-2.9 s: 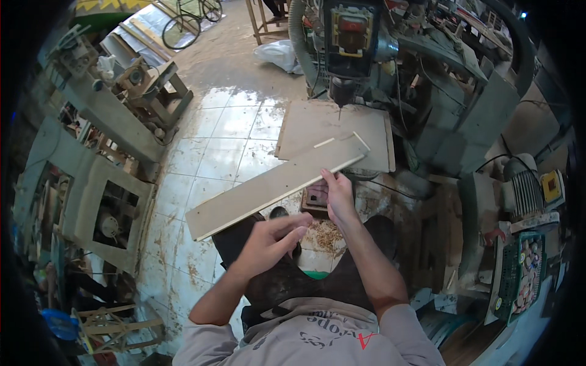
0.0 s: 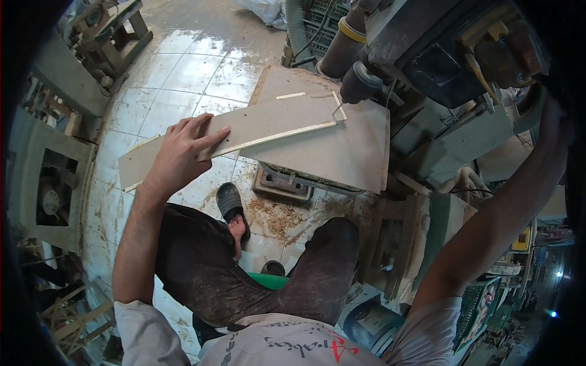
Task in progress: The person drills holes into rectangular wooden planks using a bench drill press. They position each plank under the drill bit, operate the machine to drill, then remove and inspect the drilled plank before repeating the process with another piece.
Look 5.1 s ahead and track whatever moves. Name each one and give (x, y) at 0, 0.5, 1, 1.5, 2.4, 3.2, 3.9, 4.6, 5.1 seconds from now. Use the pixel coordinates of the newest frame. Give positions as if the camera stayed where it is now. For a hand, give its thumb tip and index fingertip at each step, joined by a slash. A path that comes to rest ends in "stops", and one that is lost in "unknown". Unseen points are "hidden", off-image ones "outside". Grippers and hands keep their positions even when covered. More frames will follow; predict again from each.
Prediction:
wooden drilling template with edge strips: (233, 131) (235, 130) (234, 130) (235, 130) (236, 132) (305, 181) (323, 125) (325, 119) (318, 118)
drill press feed lever with black grip: hidden hidden (555, 136) (505, 200) (539, 74) hidden hidden hidden hidden
left hand: (204, 161)/(228, 130) (203, 162)/(228, 130) (200, 161)/(228, 130) (201, 161)/(228, 131) (213, 164)/(234, 132) (286, 174)/(288, 156) (304, 136)/(307, 107) stops

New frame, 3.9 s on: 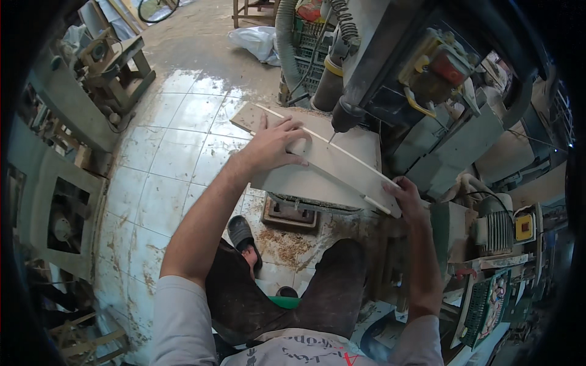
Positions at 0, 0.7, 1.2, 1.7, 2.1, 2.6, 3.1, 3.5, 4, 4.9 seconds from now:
wooden drilling template with edge strips: (320, 156) (321, 151) (315, 150) (315, 151) (315, 151) (316, 152) (317, 151) (326, 145) (331, 142) (331, 142)
drill press feed lever with black grip: hidden (530, 76) (536, 77) (539, 98) (531, 151) (466, 198) (518, 71) (516, 67) (525, 79) (537, 102)

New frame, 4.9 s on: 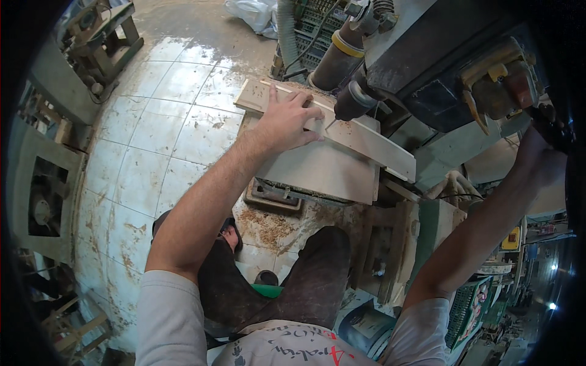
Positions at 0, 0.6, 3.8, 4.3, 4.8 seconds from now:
wooden drilling template with edge strips: (329, 126) (329, 126) (230, 127) (229, 127) hidden
drill press feed lever with black grip: (553, 131) (483, 208) hidden hidden hidden

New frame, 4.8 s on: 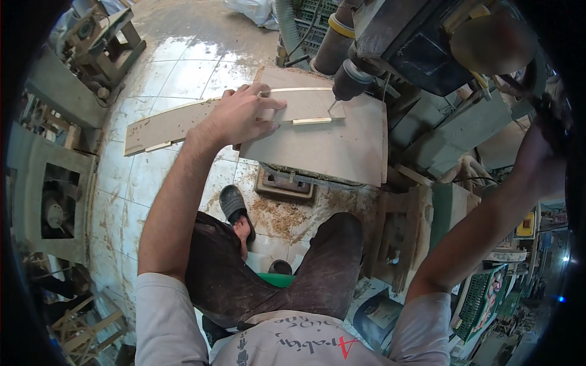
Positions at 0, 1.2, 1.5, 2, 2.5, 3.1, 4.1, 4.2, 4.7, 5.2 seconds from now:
wooden drilling template with edge strips: hidden (229, 116) (231, 131) (379, 206) (336, 269) (278, 262) (258, 217) (258, 217) (258, 227) (257, 230)
rectangular wooden plank: hidden hidden hidden hidden (340, 254) (342, 274) (397, 274) (390, 276) (361, 267) (351, 256)

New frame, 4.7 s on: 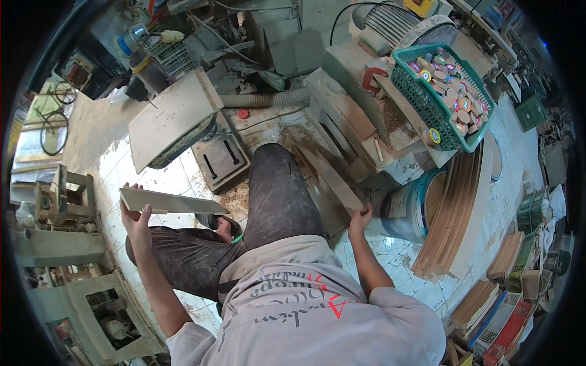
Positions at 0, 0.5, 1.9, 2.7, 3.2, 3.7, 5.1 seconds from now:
wooden drilling template with edge strips: (169, 202) (166, 203) (163, 201) (171, 214) (173, 216) (163, 223) (165, 200)
rectangular wooden plank: (331, 179) (323, 179) (318, 173) stops
left hand: (149, 204)/(127, 185) (149, 206)/(127, 186) (136, 210)/(112, 186) (134, 228)/(110, 201) (151, 236)/(116, 207) (152, 240)/(118, 207) (161, 218)/(128, 180)
right hand: (356, 210)/(367, 202) (353, 217)/(359, 211) (328, 359)/(307, 356) (344, 248)/(343, 250) outside outside (476, 330)/(378, 365)

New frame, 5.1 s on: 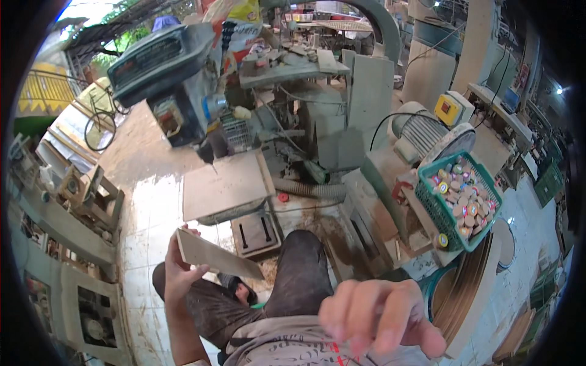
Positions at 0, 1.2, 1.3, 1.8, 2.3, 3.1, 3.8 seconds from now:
wooden drilling template with edge strips: (216, 256) (251, 236) (253, 236) (257, 234) (248, 234) (174, 201) (161, 216)
long brown wooden plank: (480, 293) (487, 286) (487, 284) (496, 276) (518, 260) (296, 199) (273, 208)
left hand: (210, 269)/(187, 227) (249, 248)/(244, 213) (251, 247)/(246, 211) (257, 243)/(249, 211) (244, 246)/(237, 204) (128, 174)/(158, 148) (115, 190)/(141, 163)
right hand: (432, 351)/(375, 354) (469, 300)/(481, 302) (470, 303)/(481, 305) (487, 294)/(496, 298) (494, 296)/(487, 272) (321, 249)/(299, 245) (317, 240)/(277, 255)

